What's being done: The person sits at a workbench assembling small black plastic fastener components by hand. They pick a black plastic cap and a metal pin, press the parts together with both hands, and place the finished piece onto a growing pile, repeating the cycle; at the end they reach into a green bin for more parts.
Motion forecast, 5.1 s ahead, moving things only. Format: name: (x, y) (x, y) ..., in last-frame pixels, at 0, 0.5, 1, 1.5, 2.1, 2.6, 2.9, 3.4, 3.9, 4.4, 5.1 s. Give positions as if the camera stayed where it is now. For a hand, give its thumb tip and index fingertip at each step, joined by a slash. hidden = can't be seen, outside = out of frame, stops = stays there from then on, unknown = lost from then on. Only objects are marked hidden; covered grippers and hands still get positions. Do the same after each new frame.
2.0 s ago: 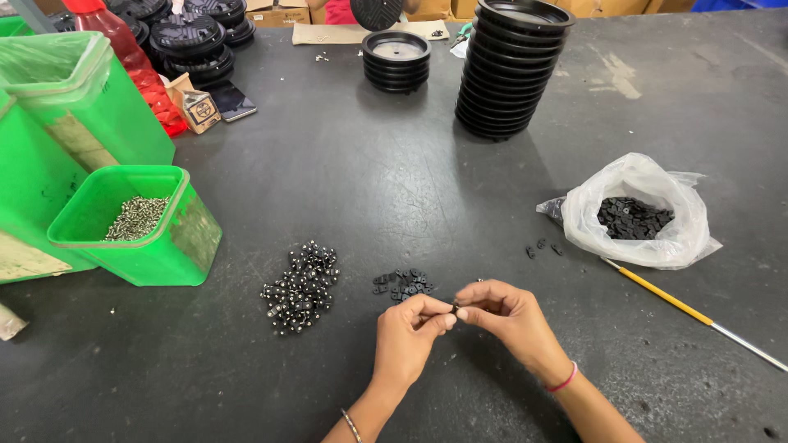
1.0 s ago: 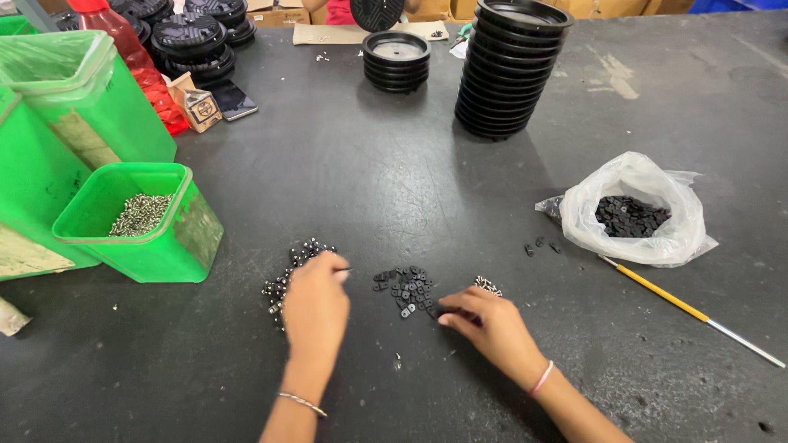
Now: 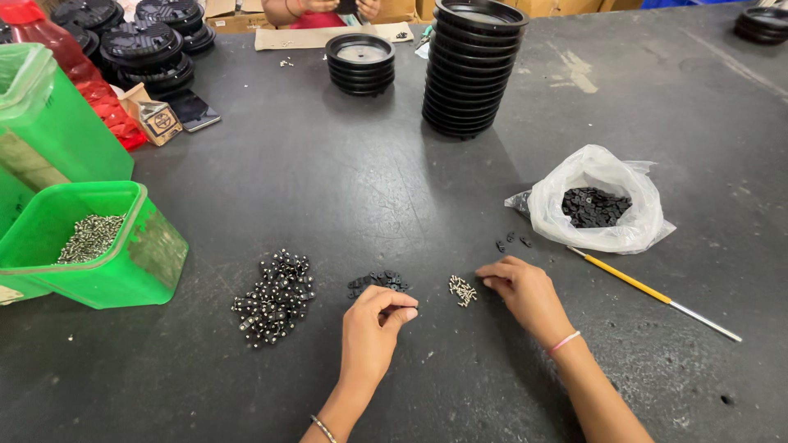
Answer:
small black plastic cap: (415, 308) (416, 305) (415, 305) (420, 304) (427, 306) (432, 305) (413, 289) (417, 294) (418, 298) (418, 298) (426, 300)
small metal pin: hidden hidden hidden (450, 285) (430, 305) (433, 303) hidden hidden hidden hidden hidden
left hand: (412, 311)/(410, 302) (412, 312)/(411, 302) (413, 311)/(412, 300) (418, 309)/(415, 301) (424, 312)/(420, 306) (428, 313)/(426, 303) (411, 295)/(412, 288) (413, 297)/(419, 290) (415, 303)/(420, 294) (419, 305)/(419, 296) (426, 308)/(423, 303)
right hand: (487, 280)/(480, 271) (472, 288)/(467, 280) (473, 289)/(468, 278) (457, 292)/(456, 284) (438, 311)/(435, 306) (442, 307)/(436, 301) (463, 285)/(457, 272) (456, 297)/(456, 288) (452, 299)/(450, 291) (450, 298)/(441, 285) (437, 304)/(435, 297)

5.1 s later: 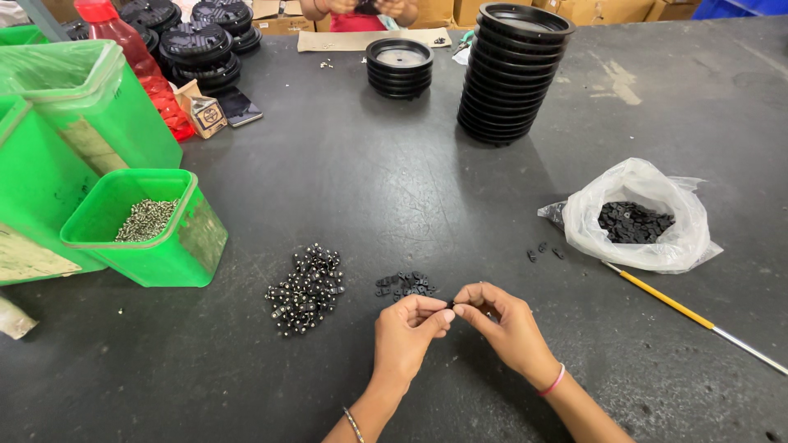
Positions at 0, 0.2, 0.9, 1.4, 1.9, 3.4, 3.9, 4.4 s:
yellow-handled metal tool: (698, 319) (698, 319) (698, 319) (698, 319) (698, 319) (571, 282) (530, 299) (537, 302)
small black plastic cap: (449, 305) (450, 306) (452, 310) (458, 314) (455, 312) (415, 285) (417, 290) (419, 294)
small metal pin: (453, 303) (453, 304) (454, 308) (457, 312) (457, 311) (417, 287) (418, 290) (420, 294)
left hand: (449, 312)/(447, 307) (450, 313)/(446, 308) (449, 316)/(447, 314) (453, 317)/(449, 313) (450, 316)/(449, 314) (411, 291)/(416, 278) (412, 294)/(417, 284) (416, 298)/(419, 289)
right hand: (461, 309)/(459, 303) (461, 312)/(459, 305) (461, 314)/(458, 304) (467, 316)/(462, 308) (465, 312)/(461, 307) (534, 275)/(527, 262) (474, 303)/(467, 290) (477, 304)/(469, 295)

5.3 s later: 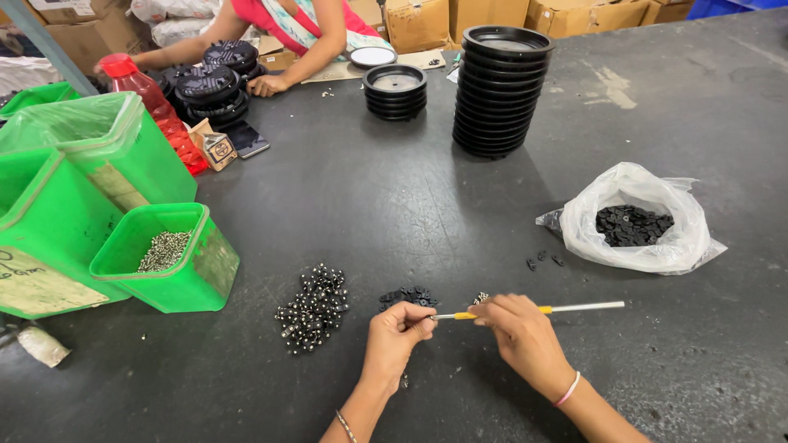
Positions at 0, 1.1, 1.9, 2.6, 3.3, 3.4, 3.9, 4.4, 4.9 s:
yellow-handled metal tool: (528, 311) (521, 320) (520, 318) (516, 314) (512, 315) (512, 314) (522, 310) stops

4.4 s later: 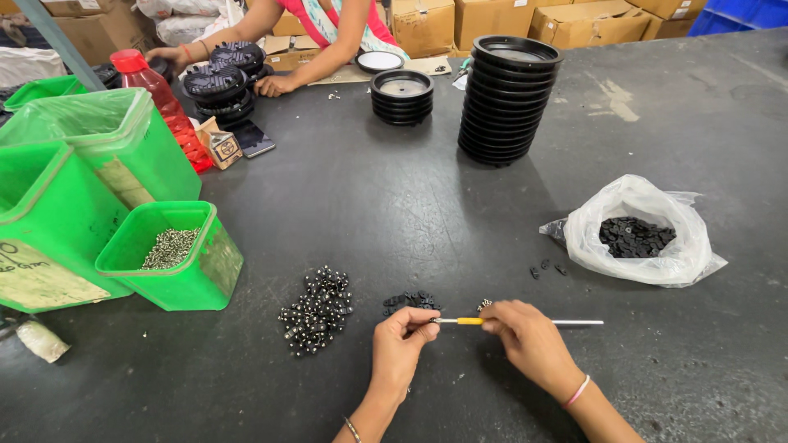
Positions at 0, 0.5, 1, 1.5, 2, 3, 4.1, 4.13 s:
yellow-handled metal tool: (520, 321) (522, 322) (628, 309) (636, 315) stops
left hand: (437, 329)/(438, 314) (439, 326)/(441, 313) (331, 287)/(332, 271) (392, 299)/(388, 291) (448, 322)/(439, 318) (445, 322)/(450, 313) (447, 329)/(448, 325) (448, 330)/(448, 326)
right hand: (492, 326)/(486, 318) (490, 320)/(487, 317) (582, 292)/(579, 282) (528, 289)/(527, 280) (498, 308)/(493, 299) (496, 312)/(488, 302) (475, 329)/(472, 318) (475, 329)/(472, 319)

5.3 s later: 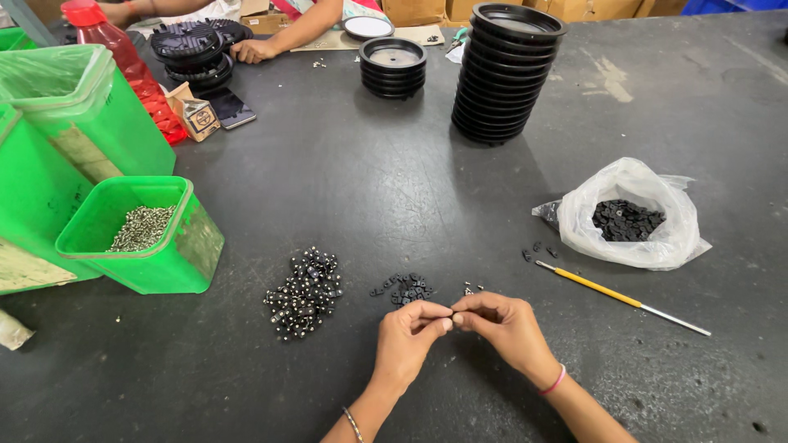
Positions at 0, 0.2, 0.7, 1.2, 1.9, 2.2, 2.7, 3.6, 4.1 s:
small black plastic cap: (452, 316) (450, 311) (431, 297) (442, 303) (447, 312) (453, 315) (345, 275) hidden hidden
small black plastic cap: hidden hidden hidden hidden hidden hidden hidden (419, 296) (439, 304)
small metal pin: hidden hidden hidden (467, 300) (451, 310) (454, 311) hidden hidden hidden
left hand: (447, 322)/(447, 314) (447, 319)/(446, 309) (429, 304)/(433, 294) (440, 312)/(442, 303) (447, 321)/(446, 316) (451, 321)/(450, 318) (338, 277)/(337, 273) (418, 303)/(417, 289) (433, 311)/(431, 305)
right hand: (462, 318)/(457, 310) (465, 312)/(458, 301) (479, 306)/(474, 294) (475, 309)/(473, 299) (459, 317)/(457, 310) (463, 317)/(457, 308) (481, 296)/(477, 272) (482, 294)/(480, 283) (458, 309)/(457, 300)

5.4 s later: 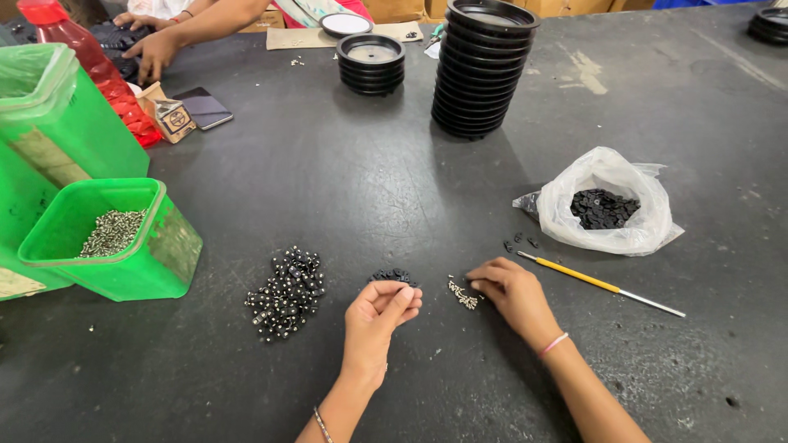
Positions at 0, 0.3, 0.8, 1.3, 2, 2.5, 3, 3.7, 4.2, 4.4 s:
small black plastic cap: (412, 285) (410, 294) (430, 300) (433, 307) hidden hidden hidden hidden hidden hidden
small black plastic cap: hidden hidden hidden hidden hidden hidden (400, 290) (419, 295) (425, 299) (428, 302)
left hand: (405, 293)/(408, 290) (414, 302)/(419, 288) (426, 309)/(425, 304) (432, 313)/(429, 311) (309, 281)/(317, 268) (369, 287)/(374, 280) (392, 292)/(400, 285) (413, 301)/(414, 295) (420, 304)/(418, 299) (422, 307)/(422, 300)
right hand: (474, 285)/(471, 273) (464, 294)/(460, 285) (448, 303)/(443, 296) (443, 311)/(440, 301) (475, 277)/(468, 267) (465, 280)/(459, 269) (452, 278)/(453, 272) (433, 303)/(430, 297) stops

